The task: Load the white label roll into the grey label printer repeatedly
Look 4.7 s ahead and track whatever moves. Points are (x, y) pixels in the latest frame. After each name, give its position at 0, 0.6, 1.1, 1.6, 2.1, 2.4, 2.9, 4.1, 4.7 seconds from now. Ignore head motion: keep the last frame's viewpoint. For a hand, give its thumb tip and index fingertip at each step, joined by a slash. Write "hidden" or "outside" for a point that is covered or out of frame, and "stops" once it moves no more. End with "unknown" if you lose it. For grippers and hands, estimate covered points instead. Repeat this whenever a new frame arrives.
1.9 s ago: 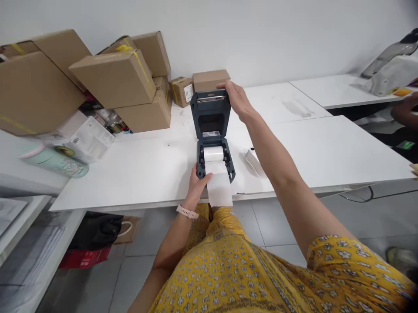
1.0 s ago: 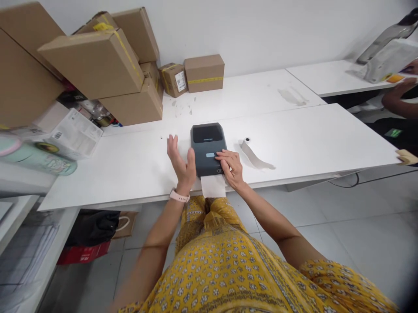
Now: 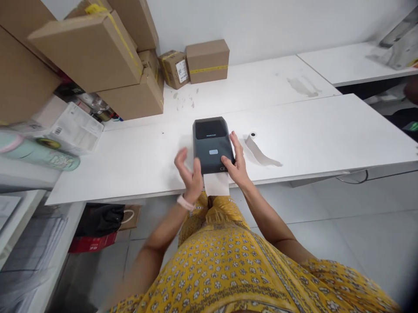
grey label printer: (212, 146) (211, 146) (209, 145) (211, 145) (212, 145) (212, 145) (209, 131) (209, 120) (209, 126)
large white label roll: (216, 184) (217, 187) (216, 184) (216, 184) (216, 184) (216, 184) (216, 184) (211, 144) (244, 120)
left hand: (195, 158)/(186, 148) (215, 185)/(210, 190) (191, 167)/(188, 161) (198, 164)/(193, 154) (194, 167)/(191, 154) (191, 167)/(191, 154) (195, 136)/(183, 124) (198, 149)/(190, 129) (198, 149)/(190, 129)
right hand: (222, 156)/(229, 135) (222, 156)/(214, 150) (210, 158)/(210, 156) (228, 164)/(227, 147) (232, 163)/(232, 146) (233, 162)/(232, 145) (222, 99)/(230, 67) (207, 153)/(199, 137) (242, 128)/(236, 104)

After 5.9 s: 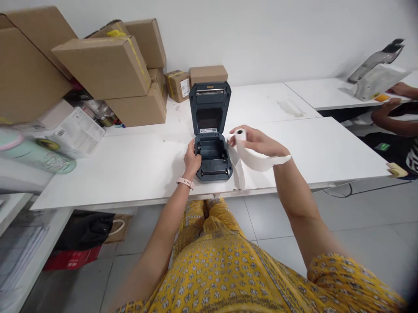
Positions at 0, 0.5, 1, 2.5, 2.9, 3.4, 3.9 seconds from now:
small white label roll: (240, 136) (211, 156) (212, 155) (210, 158) stops
left hand: (199, 158)/(194, 140) (200, 158)/(194, 140) (200, 158)/(194, 140) (202, 157)/(195, 141) (203, 156)/(196, 141) (203, 156)/(196, 141) (208, 159)/(195, 145)
right hand: (237, 144)/(230, 137) (208, 158)/(205, 153) (205, 157)/(204, 155) (214, 180)/(205, 173) (215, 199)/(208, 177) (218, 183)/(210, 180) (219, 190)/(211, 184)

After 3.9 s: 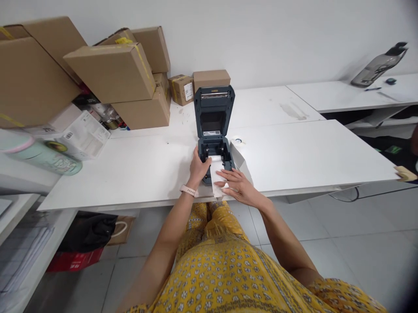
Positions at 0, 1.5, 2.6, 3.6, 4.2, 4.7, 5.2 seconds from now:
grey label printer: (214, 138) (217, 156) (215, 157) (216, 157) (215, 150) (213, 139) (214, 138)
small white label roll: (216, 160) (221, 188) (220, 188) (215, 159) stops
left hand: (211, 160)/(199, 147) (210, 166)/(193, 160) (227, 181)/(230, 192) (200, 173)/(200, 162) (190, 146)/(188, 133) (205, 156)/(197, 141) (201, 158)/(199, 140)
right hand: (223, 191)/(215, 185) (228, 164)/(235, 151) (228, 166)/(219, 161) (227, 175)/(226, 162) (231, 125)/(220, 107) (212, 106)/(207, 104) (215, 159)/(206, 157)

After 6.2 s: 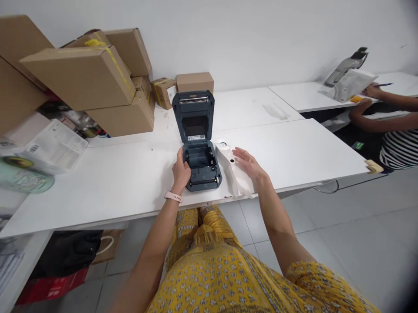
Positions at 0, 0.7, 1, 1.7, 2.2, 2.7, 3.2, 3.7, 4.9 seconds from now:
grey label printer: (197, 143) (200, 142) (198, 139) (198, 142) (198, 142) (198, 142) (196, 145) (199, 161) (198, 159)
large white label roll: (223, 149) (211, 138) (200, 157) (198, 159) (199, 159) (198, 159) (204, 195) stops
left hand: (186, 163)/(182, 147) (186, 164)/(182, 147) (187, 164)/(181, 146) (186, 164)/(181, 147) (186, 163)/(181, 147) (190, 163)/(181, 152) (203, 183)/(188, 169) (204, 187)/(190, 171) (211, 153)/(210, 147)
right hand: (234, 160)/(233, 148) (209, 151)/(204, 138) (200, 165)/(195, 153) (196, 179)/(190, 168) (195, 195)/(192, 178) (197, 200)/(192, 181) (213, 81)/(207, 84) (217, 173)/(205, 159) (191, 170)/(185, 162)

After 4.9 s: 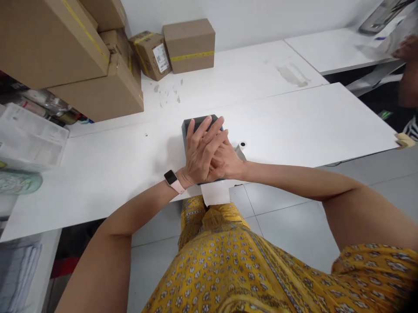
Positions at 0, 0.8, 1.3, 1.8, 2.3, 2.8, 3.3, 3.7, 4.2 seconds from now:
grey label printer: (204, 148) (205, 153) (206, 152) (205, 151) (206, 152) (207, 151) (207, 150) (202, 133) (201, 127)
left hand: (222, 141)/(219, 132) (216, 195)/(214, 193) (213, 195)/(211, 195) (186, 179)/(181, 169) (187, 174)/(185, 159) (189, 178)/(183, 162) unknown
right hand: (196, 161)/(188, 151) (224, 164)/(212, 153) (220, 166)/(210, 158) (208, 164)/(207, 162) (227, 170)/(224, 147) (233, 170)/(232, 151) (238, 166)/(231, 146) (218, 94)/(231, 57) (201, 119)/(192, 108)

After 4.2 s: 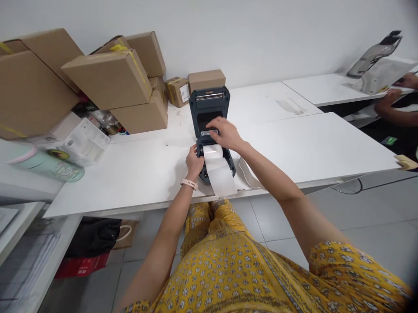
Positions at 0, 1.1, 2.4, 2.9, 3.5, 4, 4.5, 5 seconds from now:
large white label roll: (213, 152) (243, 133) (235, 142) stops
small white label roll: (242, 162) (242, 162) (268, 144) (212, 153) (212, 160) stops
right hand: (212, 131)/(206, 124) (242, 139)/(235, 117) (271, 141)/(258, 138) (212, 156)/(207, 151) (212, 161)/(206, 161) (215, 167)/(207, 164) (218, 175)/(209, 170) (219, 198)/(211, 173)

